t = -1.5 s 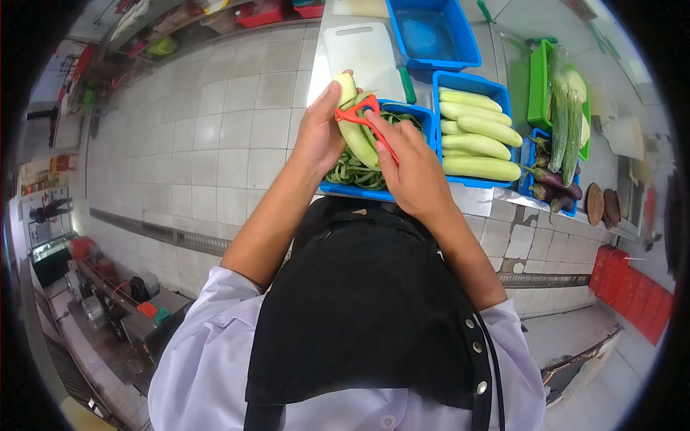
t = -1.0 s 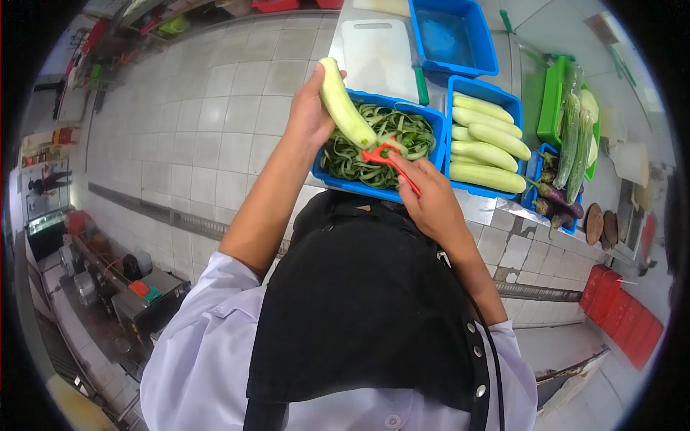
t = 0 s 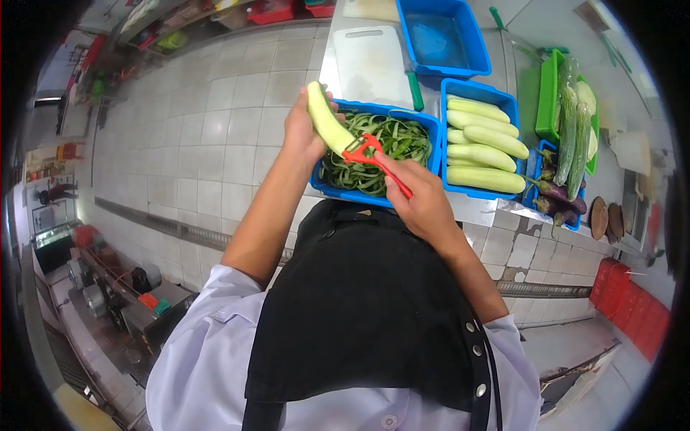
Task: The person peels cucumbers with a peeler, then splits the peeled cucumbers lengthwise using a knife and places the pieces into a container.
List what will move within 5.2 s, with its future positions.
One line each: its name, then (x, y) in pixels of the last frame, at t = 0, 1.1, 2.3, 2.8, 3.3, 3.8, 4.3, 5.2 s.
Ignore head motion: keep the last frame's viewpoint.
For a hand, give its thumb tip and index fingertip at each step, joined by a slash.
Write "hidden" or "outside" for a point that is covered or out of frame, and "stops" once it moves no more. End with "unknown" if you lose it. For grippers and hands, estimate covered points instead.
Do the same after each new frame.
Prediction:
curved peeled cucumber: (328, 123) (364, 164) (348, 143) (343, 140) (351, 162) (354, 163) (314, 131) (326, 137)
red peeler: (373, 158) (380, 116) (369, 149) (391, 190) (375, 123) (365, 137) (385, 186) (351, 157)
left hand: (303, 89)/(327, 87) (347, 97)/(379, 111) (322, 87)/(353, 94) (309, 92)/(341, 95) (341, 103)/(364, 117) (334, 101)/(365, 112) (283, 80)/(319, 84) (297, 83)/(334, 90)
right hand: (391, 183)/(380, 156) (395, 152)/(391, 118) (387, 179)/(379, 150) (409, 212)/(400, 185) (387, 156)/(385, 124) (379, 173)/(373, 139) (404, 209)/(389, 184) (370, 186)/(360, 156)

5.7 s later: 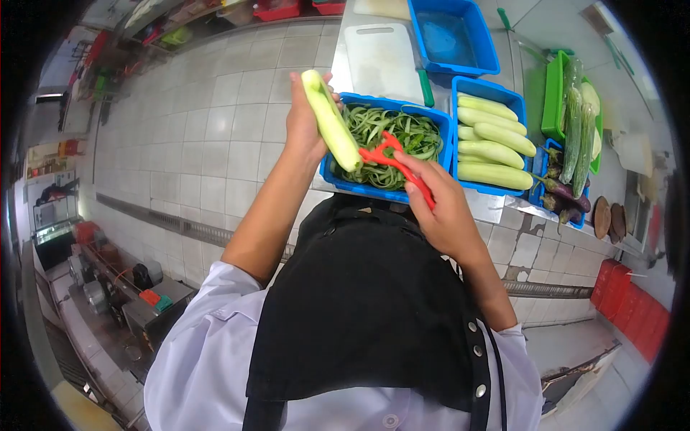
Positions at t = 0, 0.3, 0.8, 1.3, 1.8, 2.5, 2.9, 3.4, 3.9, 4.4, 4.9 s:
curved peeled cucumber: (330, 123) (310, 106) (361, 148) (347, 132) (371, 148) (376, 167) (372, 166) (337, 132) (396, 110) (499, 109) (489, 105)
red peeler: (394, 159) (384, 171) (379, 117) (383, 172) (388, 125) (406, 139) (379, 150) (433, 168) (412, 186) (437, 175) (425, 163)
left hand: (294, 75)/(333, 79) (273, 75)/(306, 74) (335, 85)/(374, 95) (313, 79)/(351, 87) (350, 87)/(382, 100) (370, 112)/(394, 130) (349, 112)/(381, 122) (308, 99)/(332, 106) (410, 86)/(403, 70) (500, 125)/(515, 109) (403, 157)/(410, 127)
right hand: (411, 188)/(402, 155) (403, 200)/(393, 171) (394, 154)/(390, 121) (407, 193)/(398, 167) (399, 166)/(395, 134) (417, 171)/(416, 142) (389, 184)/(386, 151) (448, 194)/(441, 167) (422, 201)/(421, 183) (441, 192)/(443, 177) (431, 182)/(432, 160)

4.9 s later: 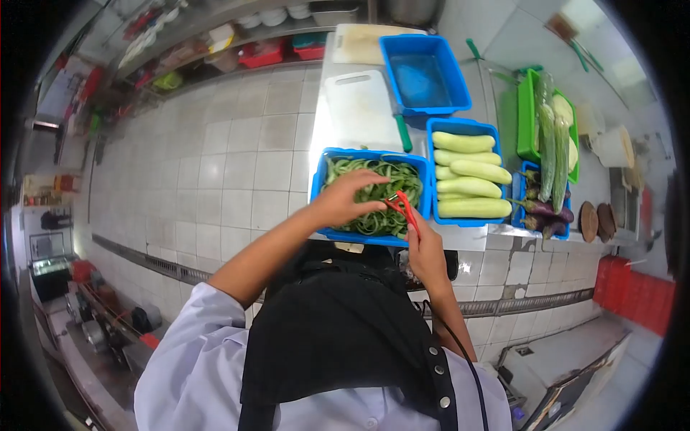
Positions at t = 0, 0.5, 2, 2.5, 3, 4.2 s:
red peeler: (405, 209) (392, 213) (417, 232) (387, 243) (376, 226) (380, 162)
blue tub of green peels: (372, 196) (366, 197) (372, 205) (378, 212) (374, 207) (372, 209)
left hand: (383, 208)/(388, 179) (323, 177)/(325, 177) (138, 20)/outside unknown
right hand: (412, 226)/(411, 206) (386, 228)/(396, 216) (413, 255)/(432, 238) (361, 236)/(384, 240) (355, 233)/(377, 235) (363, 152)/(359, 146)

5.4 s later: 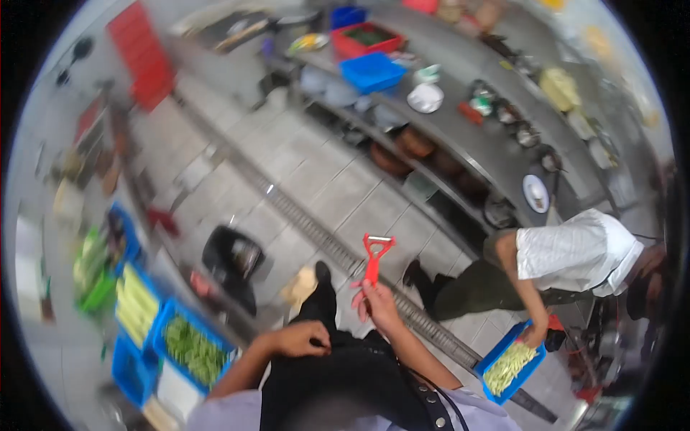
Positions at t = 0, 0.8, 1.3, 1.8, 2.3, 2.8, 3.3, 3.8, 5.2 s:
red peeler: (374, 258) (465, 14) hidden hidden hidden hidden hidden hidden hidden
left hand: (324, 354)/(327, 349) (280, 180)/(286, 182) (346, 228)/(348, 232) (359, 259)/(353, 265) (393, 311)/(380, 311) (415, 340)/(417, 335) (350, 412)/(353, 404) outside/(225, 430) (169, 398)/(175, 393)
right hand: (366, 281)/(352, 287) (463, 14)/(460, 18) (466, 14)/(472, 14) (309, 75)/(298, 74) (306, 282)/(304, 287) (260, 388)/(258, 387) (174, 382)/(172, 381) (191, 375)/(189, 375) (164, 365)/(161, 362)

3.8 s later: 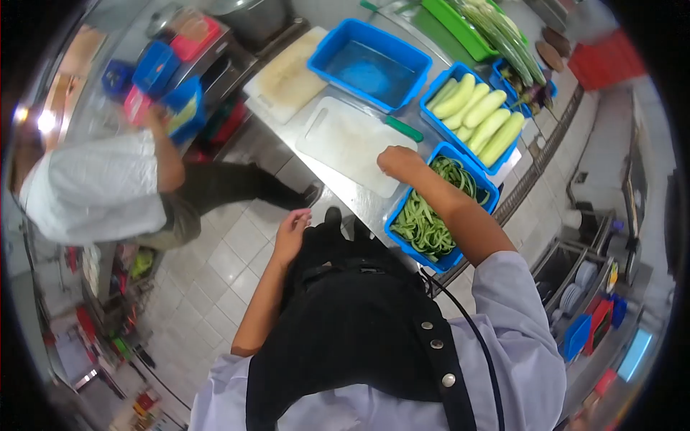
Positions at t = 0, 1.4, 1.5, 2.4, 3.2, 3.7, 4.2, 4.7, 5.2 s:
green-handled knife: (386, 120) (386, 120) (389, 126) (447, 255) (494, 277) (442, 139) (378, 87) (376, 80) (385, 82)
long peeled cucumber: (501, 139) (501, 139) (501, 139) (501, 139) (534, 127) (347, 94) (348, 120) (323, 97) (346, 72)
empty blue tub: (370, 66) (370, 66) (370, 66) (370, 66) (370, 66) (372, 62) (366, 78) stops
left hand: (306, 216)/(310, 211) (348, 129)/(353, 135) (349, 121)/(357, 129) (501, 102)/(505, 76) (541, 141)/(541, 114) (357, 108)/(365, 82) (341, 129)/(350, 107) (323, 57)/(329, 70) (338, 37)/(355, 47)
right hand: (392, 174)/(391, 171) (404, 136)/(405, 129) (406, 142)/(408, 136) (420, 260)/(417, 258) (466, 281)/(462, 279) (421, 164)/(414, 170) (372, 111)/(381, 121) (358, 117)/(362, 117) (335, 111)/(361, 98)

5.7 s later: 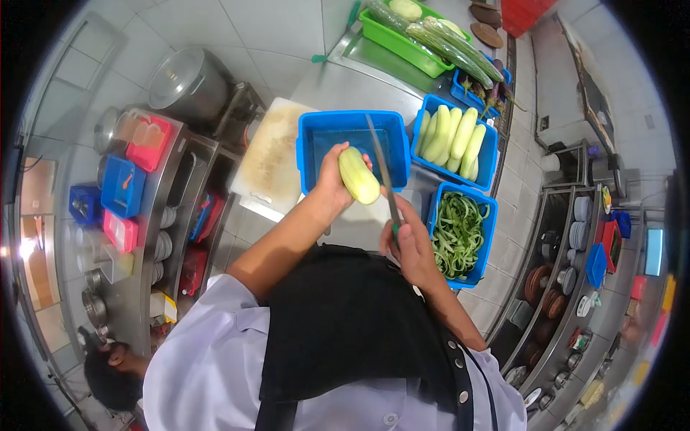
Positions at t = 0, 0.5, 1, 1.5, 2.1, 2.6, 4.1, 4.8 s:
green-handled knife: (385, 181) (385, 189) (410, 226) (399, 237) (384, 243) (395, 244) (404, 235) (398, 229)
long peeled cucumber: (358, 176) (375, 186) (393, 199) (387, 207) (378, 222) (390, 225) (407, 249) (410, 257)
left hand: (347, 142)/(361, 153) (362, 153)/(378, 163) (380, 165)/(389, 175) (378, 167)/(387, 178) (376, 179)/(386, 193) (382, 179)/(392, 193) (384, 202)/(392, 196) (384, 210)/(395, 205)
right hand: (396, 224)/(384, 200) (401, 232)/(392, 250) (421, 264)/(413, 273) (404, 277)/(397, 286) (387, 286)/(378, 296) (399, 284)/(391, 294) (407, 285)/(402, 279) (400, 281)/(396, 280)

